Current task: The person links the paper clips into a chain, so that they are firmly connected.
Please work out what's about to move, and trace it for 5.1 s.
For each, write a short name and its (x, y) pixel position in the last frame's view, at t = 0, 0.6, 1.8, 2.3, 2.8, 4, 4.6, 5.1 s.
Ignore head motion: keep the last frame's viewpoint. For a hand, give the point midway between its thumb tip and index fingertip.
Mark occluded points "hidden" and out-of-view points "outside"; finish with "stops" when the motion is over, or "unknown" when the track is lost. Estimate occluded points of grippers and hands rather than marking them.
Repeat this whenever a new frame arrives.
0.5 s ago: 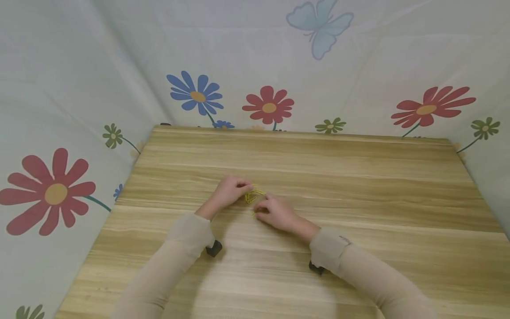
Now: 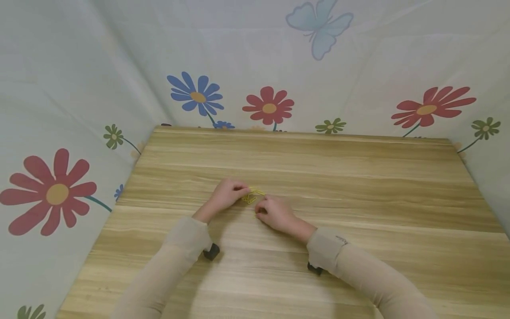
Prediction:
yellow paper clip: (257, 213) (258, 212) (259, 211) (259, 207) (258, 201) stops
left hand: (246, 190) (237, 191) (240, 198) (241, 200) (243, 201) (246, 203) stops
right hand: (251, 213) (254, 213) (257, 215) (257, 210) (256, 201) stops

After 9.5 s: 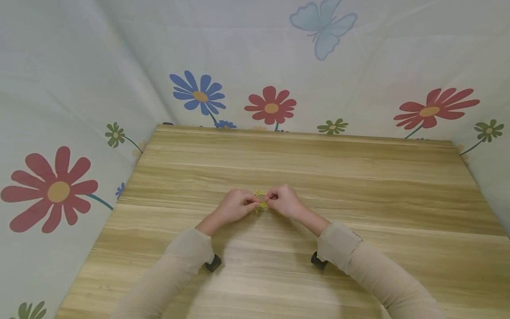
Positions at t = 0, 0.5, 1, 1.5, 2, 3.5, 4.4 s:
left hand: (255, 204) (257, 205) (258, 205) (257, 202) (254, 199) (247, 184) (242, 180)

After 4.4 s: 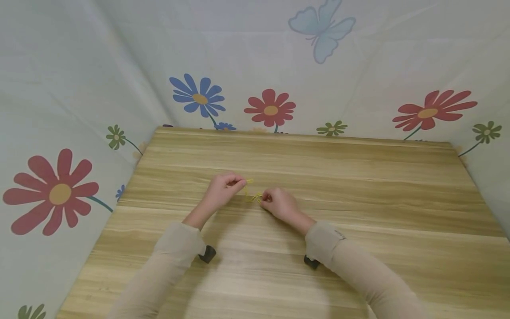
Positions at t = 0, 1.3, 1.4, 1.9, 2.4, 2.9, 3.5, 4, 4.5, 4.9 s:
yellow paper clip chain: (256, 195) (262, 197) (263, 196) (264, 197) (266, 198) (268, 200) stops
left hand: (241, 182) (246, 189) (246, 189) (250, 190) (254, 193) (256, 194) (256, 193) (253, 194) (261, 196) (262, 196)
right hand: (256, 201) (264, 196) (264, 194) (264, 191) (262, 191) (262, 192) stops

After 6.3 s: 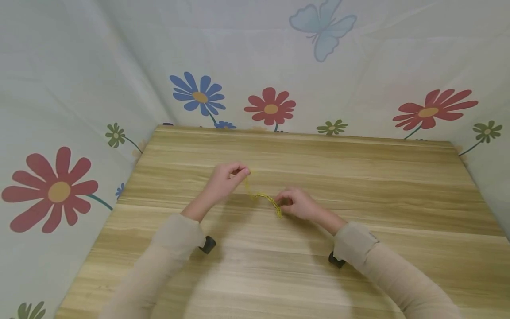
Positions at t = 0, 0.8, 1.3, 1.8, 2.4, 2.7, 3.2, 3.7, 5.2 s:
yellow paper clip chain: (259, 195) (255, 197) (254, 200) (256, 202) (261, 203) (262, 203) (269, 205) stops
left hand: (245, 171) (244, 164) (244, 172) (246, 178) (249, 183) (249, 184) (251, 187) (253, 190) (256, 195)
right hand: (272, 204) (274, 212) (276, 212) (279, 216) (283, 212) (283, 208) (281, 202) (279, 204) (277, 197)

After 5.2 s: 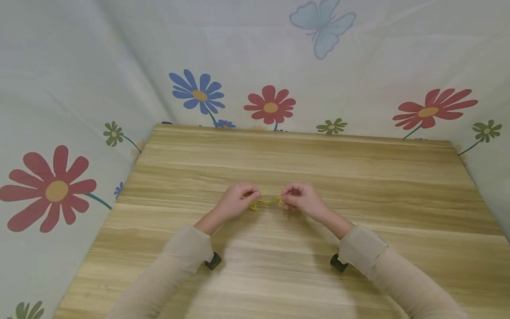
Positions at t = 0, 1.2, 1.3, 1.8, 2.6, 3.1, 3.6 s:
left hand: (256, 194) (261, 195) (261, 195) (260, 195) (259, 197) (264, 215) (268, 232)
right hand: (276, 196) (270, 196) (269, 196) (271, 193) (276, 194) (281, 210) (284, 225)

